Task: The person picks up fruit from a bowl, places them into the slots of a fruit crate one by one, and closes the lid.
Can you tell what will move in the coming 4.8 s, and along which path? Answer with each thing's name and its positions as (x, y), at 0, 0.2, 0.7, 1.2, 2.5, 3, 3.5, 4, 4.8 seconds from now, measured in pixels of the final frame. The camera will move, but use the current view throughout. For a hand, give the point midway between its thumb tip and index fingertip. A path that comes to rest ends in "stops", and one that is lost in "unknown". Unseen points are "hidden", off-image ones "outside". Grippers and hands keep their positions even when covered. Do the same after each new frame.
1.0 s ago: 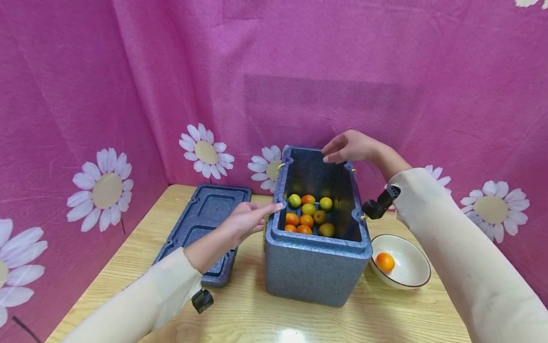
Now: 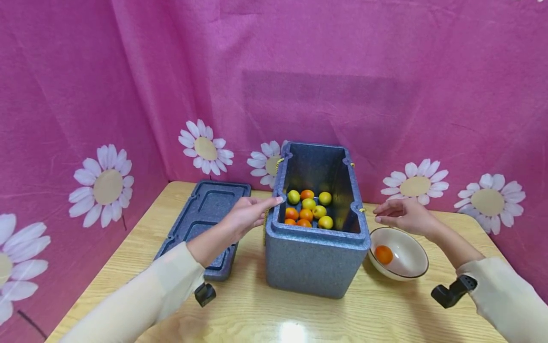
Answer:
orange tangerine: (384, 254) (384, 254) (383, 256) (383, 256) (383, 256) (382, 253) (381, 245) (383, 234) (379, 205)
right hand: (374, 216) (376, 229) (380, 252) (381, 253) (379, 254) (378, 250) (378, 240) (380, 229) (376, 202)

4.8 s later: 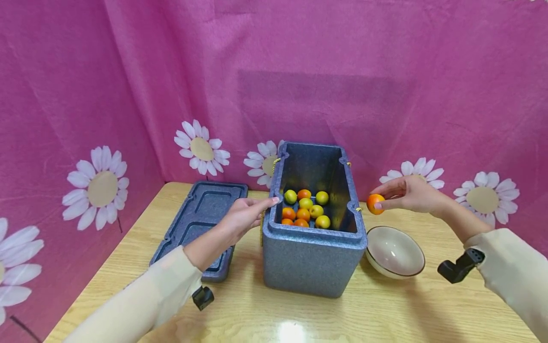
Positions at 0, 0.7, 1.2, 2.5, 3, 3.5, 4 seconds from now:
orange tangerine: (376, 204) (366, 174) (344, 161) (301, 195) stops
left hand: (276, 202) (276, 202) (276, 202) (276, 201) (275, 201) (256, 193) (208, 199)
right hand: (373, 201) (363, 172) (342, 159) (304, 163) (302, 157) (297, 163) (242, 173)

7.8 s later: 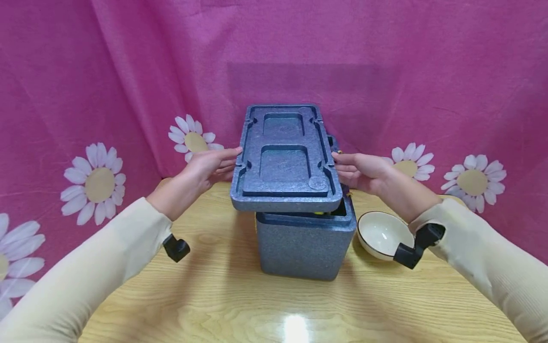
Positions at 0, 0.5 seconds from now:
blue-grey foam crate lid: (285, 152) (310, 156)
left hand: (245, 152) (266, 152)
right hand: (331, 157) (354, 161)

